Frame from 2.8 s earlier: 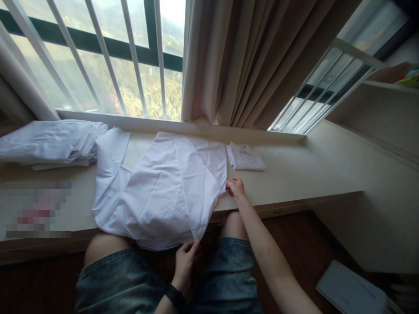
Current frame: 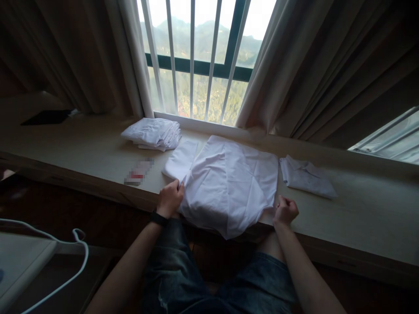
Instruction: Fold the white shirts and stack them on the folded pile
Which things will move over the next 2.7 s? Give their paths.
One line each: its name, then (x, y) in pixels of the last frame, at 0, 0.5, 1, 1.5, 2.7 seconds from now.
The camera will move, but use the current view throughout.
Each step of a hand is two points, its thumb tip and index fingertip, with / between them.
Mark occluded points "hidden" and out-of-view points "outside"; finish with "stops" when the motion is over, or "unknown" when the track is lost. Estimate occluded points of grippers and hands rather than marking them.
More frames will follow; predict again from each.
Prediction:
left hand: (183, 183)/(181, 189) (198, 211)/(200, 207) (196, 212)/(199, 211) (189, 206)/(192, 199) (212, 168)/(210, 163)
right hand: (273, 192)/(271, 196) (193, 184)/(196, 182) (180, 176)/(179, 170) (226, 133)/(225, 128) (276, 179)/(274, 174)

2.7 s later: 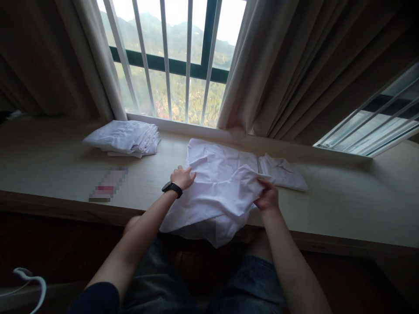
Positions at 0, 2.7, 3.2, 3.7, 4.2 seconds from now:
left hand: (195, 174)/(192, 169) (183, 180)/(182, 172) (188, 186)/(188, 176) (184, 182)/(185, 173) (172, 206)/(162, 202)
right hand: (258, 181)/(256, 176) (240, 154)/(241, 151) (218, 167)/(218, 162) (245, 200)/(248, 192) (258, 214)/(253, 198)

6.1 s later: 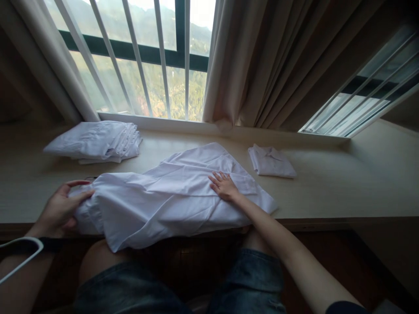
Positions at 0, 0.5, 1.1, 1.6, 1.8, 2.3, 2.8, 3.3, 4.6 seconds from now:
white long-sleeved shirt: (183, 196) (201, 184) (199, 185) (199, 183) (199, 184) (202, 185) (200, 177) stops
left hand: (97, 189)/(88, 181) (134, 168)/(131, 163) (168, 197)/(169, 185) (161, 193)/(164, 184) (163, 206)/(171, 195) (171, 215)/(179, 201) (170, 198)/(168, 202) (176, 193)/(169, 193) (186, 190)/(188, 180)
right hand: (211, 185)/(209, 177) (224, 176)/(228, 170) (236, 183)/(235, 175) (270, 210)/(263, 199) (286, 227)/(270, 209) (288, 226)/(273, 212) (290, 206)/(286, 203) (268, 185)/(269, 190) (239, 189)/(236, 179)

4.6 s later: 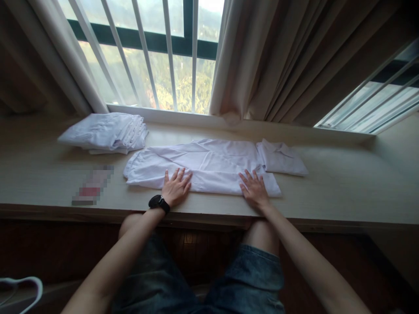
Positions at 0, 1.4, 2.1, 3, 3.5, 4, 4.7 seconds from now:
white long-sleeved shirt: (203, 168) (202, 175) (197, 176) (198, 176) (197, 177) (197, 177) (196, 181)
left hand: (189, 183)/(192, 173) (174, 192)/(176, 181) (188, 185)/(191, 174) stops
right hand: (244, 185)/(242, 174) (273, 215)/(261, 203) (248, 188)/(248, 177) (246, 186)/(247, 179) (262, 180)/(262, 175) (267, 179)/(267, 183) (240, 179)/(240, 171)

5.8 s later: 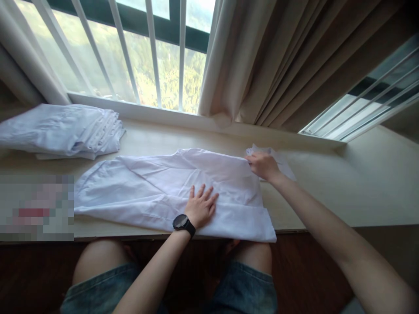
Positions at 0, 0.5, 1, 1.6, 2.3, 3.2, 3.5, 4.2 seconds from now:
white long-sleeved shirt: (178, 194) (176, 196) (175, 197) (177, 197) (185, 201) (186, 202) (186, 200) (182, 202)
left hand: (216, 205)/(220, 195) (214, 205)/(216, 197) (209, 199)/(211, 191) (207, 199)/(207, 197) (168, 177)/(173, 175) (141, 171)/(144, 170) (134, 167)/(137, 164) (165, 180)/(163, 173)
right hand: (250, 165)/(246, 164) (257, 202)/(249, 194) (263, 209)/(255, 200) (235, 202)/(232, 191) (234, 204)/(233, 194) (244, 206)/(240, 201) (244, 207)/(240, 200) (245, 207)/(242, 195)

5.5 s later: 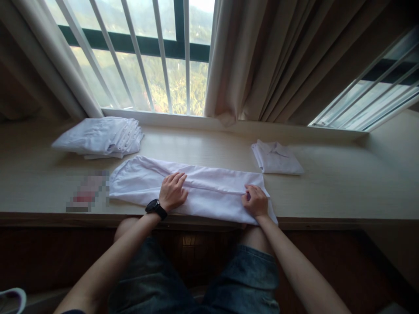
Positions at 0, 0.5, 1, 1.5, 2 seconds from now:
left hand: (183, 189)/(186, 176) (176, 184)/(175, 180) (190, 188)/(192, 180) (188, 187)/(186, 175) (183, 184)/(178, 177)
right hand: (246, 195)/(244, 188) (247, 195)/(243, 192) (252, 202)/(249, 191) (262, 203)/(262, 193) (250, 191)/(251, 183)

